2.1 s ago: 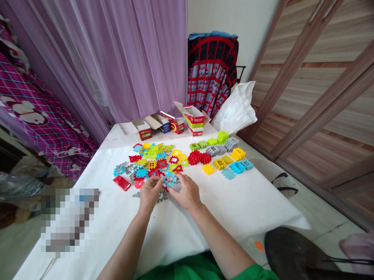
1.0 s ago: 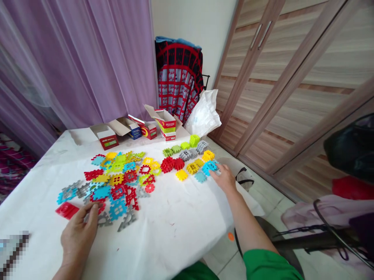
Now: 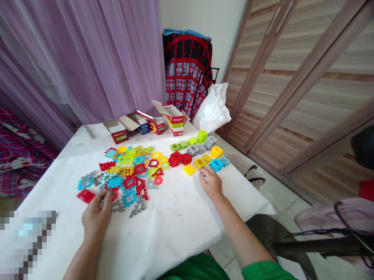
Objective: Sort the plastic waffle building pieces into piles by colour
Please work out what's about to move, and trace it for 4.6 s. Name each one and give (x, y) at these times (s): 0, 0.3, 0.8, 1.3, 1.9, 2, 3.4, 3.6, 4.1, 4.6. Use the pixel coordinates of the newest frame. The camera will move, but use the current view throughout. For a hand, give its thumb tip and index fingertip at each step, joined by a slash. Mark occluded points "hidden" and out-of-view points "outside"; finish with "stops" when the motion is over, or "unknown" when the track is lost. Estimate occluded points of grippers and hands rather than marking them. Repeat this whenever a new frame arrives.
blue window waffle piece: (129, 198) (129, 198) (127, 202) (160, 182) (170, 186) (170, 185) (219, 162) (220, 162) hidden hidden
left hand: (110, 193)/(110, 194) (108, 195)/(110, 195) (107, 197)/(110, 197) (110, 197)/(112, 196) (110, 197)/(112, 196) (109, 197)/(112, 196) (110, 196)/(111, 195) (111, 196)/(111, 195) (111, 197)/(113, 196) (115, 193)/(115, 187)
right hand: (202, 173)/(199, 171) (164, 191)/(158, 190) (128, 209)/(129, 206) (164, 176)/(160, 177) (170, 193)/(174, 183) (171, 192)/(174, 183) (219, 166)/(223, 159) (218, 164)/(221, 158) (165, 174)/(160, 172) (157, 184)/(151, 184)

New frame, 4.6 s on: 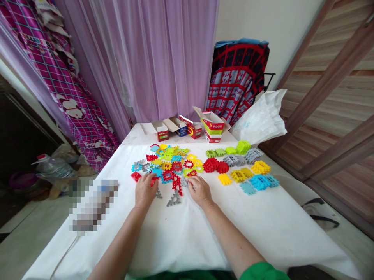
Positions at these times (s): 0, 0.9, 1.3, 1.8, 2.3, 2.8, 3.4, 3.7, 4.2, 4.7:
solid blue waffle piece: (157, 172) (182, 193) (182, 192) (184, 192) (183, 194) (210, 186) (213, 181) stops
left hand: (156, 180)/(156, 175) (165, 191)/(168, 179) (159, 190)/(163, 184) (159, 190)/(162, 184) (156, 192)/(159, 186) stops
right hand: (191, 183)/(185, 181) (187, 185)/(185, 181) (182, 199)/(183, 188) (186, 199)/(186, 186) (186, 199)/(185, 190) (208, 188)/(213, 180) (212, 185)/(211, 182) (211, 185)/(209, 182) (211, 184)/(208, 182) (207, 187)/(202, 185)

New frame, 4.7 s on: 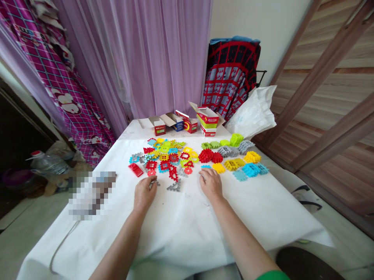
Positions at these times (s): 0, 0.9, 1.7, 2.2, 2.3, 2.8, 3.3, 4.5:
red window waffle piece: (165, 165) (166, 168) (171, 167) (171, 167) (171, 167) (172, 167) (171, 168) (210, 153)
left hand: (153, 182)/(156, 178) (166, 172)/(166, 168) (166, 168)/(166, 171) (166, 172)/(166, 172) (160, 169)/(161, 171) (147, 166)/(148, 167) stops
right hand: (203, 176)/(198, 174) (187, 178)/(182, 178) (185, 178)/(183, 169) (185, 177)/(184, 168) (186, 177)/(183, 169) (172, 172)/(175, 169) (173, 173)/(174, 168) (208, 155)/(212, 151)

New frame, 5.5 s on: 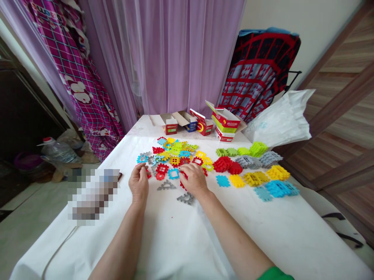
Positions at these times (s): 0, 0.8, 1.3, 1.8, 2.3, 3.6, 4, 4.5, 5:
red square waffle piece: (162, 169) (177, 168) (195, 179) (195, 180) (209, 169) hidden hidden hidden hidden
red square waffle piece: (185, 161) (185, 161) (185, 161) (185, 161) (185, 161) (185, 161) (184, 162) (200, 180) (203, 182)
left hand: (144, 168)/(145, 164) (146, 167)/(149, 164) (149, 169)/(151, 165) stops
right hand: (181, 173)/(179, 171) (176, 169)/(175, 170) (201, 179)/(199, 177) (198, 186)/(197, 180) (211, 174)/(217, 169) (203, 165)/(200, 163) (183, 167)/(182, 161) (201, 173)/(199, 168) (204, 189)/(206, 181)

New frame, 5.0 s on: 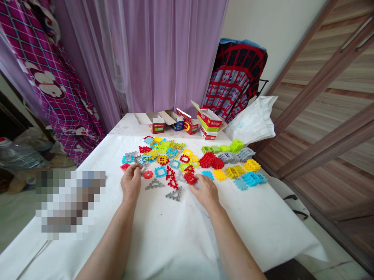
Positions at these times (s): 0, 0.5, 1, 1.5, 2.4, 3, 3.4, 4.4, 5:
red square waffle piece: (190, 178) (203, 167) (212, 156) (215, 160) hidden hidden hidden hidden hidden
grey triangular waffle piece: (174, 194) (174, 194) (174, 194) (174, 194) (174, 194) (174, 194) (174, 194) (174, 194) (185, 179)
left hand: (138, 168)/(140, 165) (138, 168)/(140, 164) (138, 168)/(140, 164) (139, 168)/(140, 164) (148, 172)/(151, 170) (154, 176)/(156, 174) stops
right hand: (191, 185)/(193, 177) (202, 172)/(208, 166) (211, 157)/(216, 153) (212, 160)/(211, 157) (191, 178)/(187, 177) (191, 178)/(188, 177) (191, 178)/(187, 177) (190, 180)/(187, 178) (179, 185)/(181, 178)

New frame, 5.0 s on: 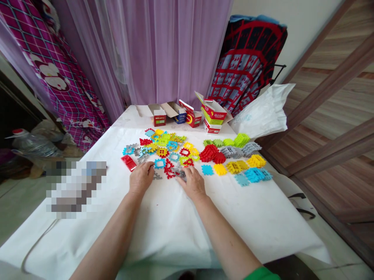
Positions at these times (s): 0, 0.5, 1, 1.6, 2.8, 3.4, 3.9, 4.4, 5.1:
grey triangular waffle piece: (180, 173) (176, 159) (176, 159) (176, 159) (176, 159) hidden hidden hidden hidden
grey triangular waffle piece: (157, 177) (155, 175) (164, 170) (160, 172) hidden hidden hidden hidden hidden
red triangular waffle piece: (171, 173) (171, 158) stops
yellow open-frame waffle piece: hidden hidden hidden hidden (195, 150) (190, 141) (183, 153) (182, 152) (173, 169)
left hand: (152, 167)/(154, 166) (158, 172)/(159, 168) (168, 171)/(168, 168) (162, 171)/(162, 166) (166, 163)/(168, 159) (161, 166)/(166, 162) (160, 166)/(165, 164) (161, 166)/(166, 164) (166, 167)/(167, 164)
right hand: (177, 178)/(180, 172) (193, 170)/(190, 171) (184, 174)/(180, 172) (185, 174)/(181, 174) (178, 162)/(175, 162) (188, 149)/(189, 147) (183, 152)/(184, 150) (183, 150)/(183, 149) (176, 168)/(177, 165)

